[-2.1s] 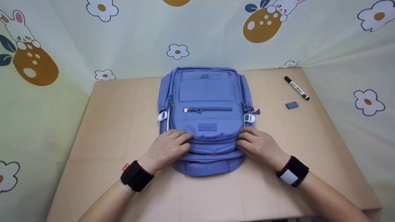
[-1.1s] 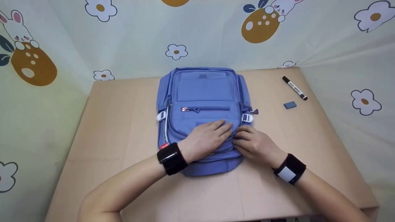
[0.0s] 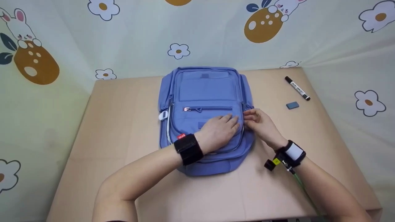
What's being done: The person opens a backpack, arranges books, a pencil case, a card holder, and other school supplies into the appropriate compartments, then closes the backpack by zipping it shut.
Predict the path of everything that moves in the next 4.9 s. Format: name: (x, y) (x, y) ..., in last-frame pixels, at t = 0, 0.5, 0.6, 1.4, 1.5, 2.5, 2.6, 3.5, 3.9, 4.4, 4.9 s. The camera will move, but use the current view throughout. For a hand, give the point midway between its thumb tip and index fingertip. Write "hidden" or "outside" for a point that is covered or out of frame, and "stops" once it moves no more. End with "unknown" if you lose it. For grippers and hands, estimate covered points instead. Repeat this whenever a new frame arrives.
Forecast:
left hand: (234, 129) (234, 129) (234, 129) (233, 130) (232, 131) (233, 130) (233, 129) (233, 129) (233, 131) (229, 136) (229, 130)
right hand: (243, 119) (246, 106) (245, 105) (246, 106) (246, 106) (245, 112) (245, 112) (249, 123) (248, 127) (248, 127) (249, 132)

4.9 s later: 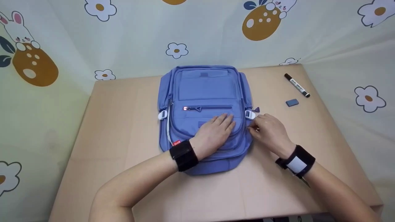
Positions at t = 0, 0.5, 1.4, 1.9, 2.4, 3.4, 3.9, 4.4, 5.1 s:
left hand: (228, 128) (228, 129) (221, 143) (217, 148) (214, 148) (194, 148) (195, 149) (210, 152) (215, 153)
right hand: (248, 130) (244, 143) (245, 144) (242, 148) (238, 150) (231, 154) (221, 155) (224, 153) (228, 148)

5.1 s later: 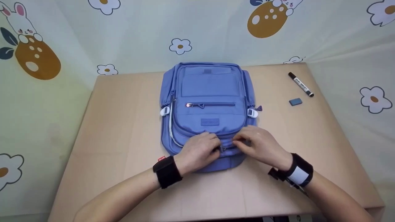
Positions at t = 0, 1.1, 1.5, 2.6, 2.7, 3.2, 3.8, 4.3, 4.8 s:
left hand: (217, 151) (199, 149) (202, 149) (190, 149) (192, 149) (196, 153) (185, 149) (173, 145) (173, 146)
right hand: (230, 146) (231, 144) (225, 146) (218, 147) (218, 148) (215, 148) (212, 149) (211, 149) (194, 151)

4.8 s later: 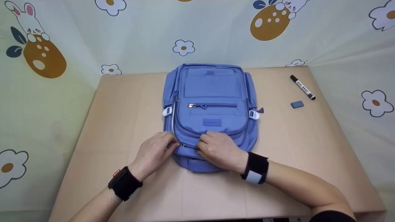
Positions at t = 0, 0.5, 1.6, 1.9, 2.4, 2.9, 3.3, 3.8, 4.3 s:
left hand: (175, 146) (174, 142) (169, 141) (169, 141) (164, 130) (165, 119) (165, 122) (165, 118) (166, 105)
right hand: (196, 151) (199, 147) (184, 145) (184, 145) (185, 144) (186, 145) (183, 141) stops

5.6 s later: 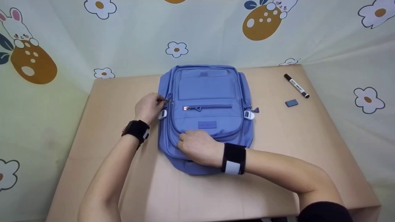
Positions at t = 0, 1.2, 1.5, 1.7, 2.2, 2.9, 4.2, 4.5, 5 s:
left hand: (162, 103) (170, 102) (168, 106) (166, 106) (165, 107) (165, 115) (166, 127) stops
right hand: (182, 149) (180, 127) (180, 131) (180, 130) (180, 130) (180, 130) (199, 137) (198, 138) (212, 137)

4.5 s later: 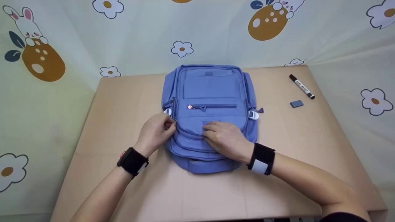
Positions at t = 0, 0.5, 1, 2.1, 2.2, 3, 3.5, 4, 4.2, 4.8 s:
left hand: (170, 126) (171, 126) (172, 131) (179, 138) (179, 138) (196, 143) (196, 143) (196, 143) (197, 143) (212, 145)
right hand: (202, 137) (216, 136) (217, 135) (234, 135) (234, 135) (234, 136) (239, 133) (243, 127) stops

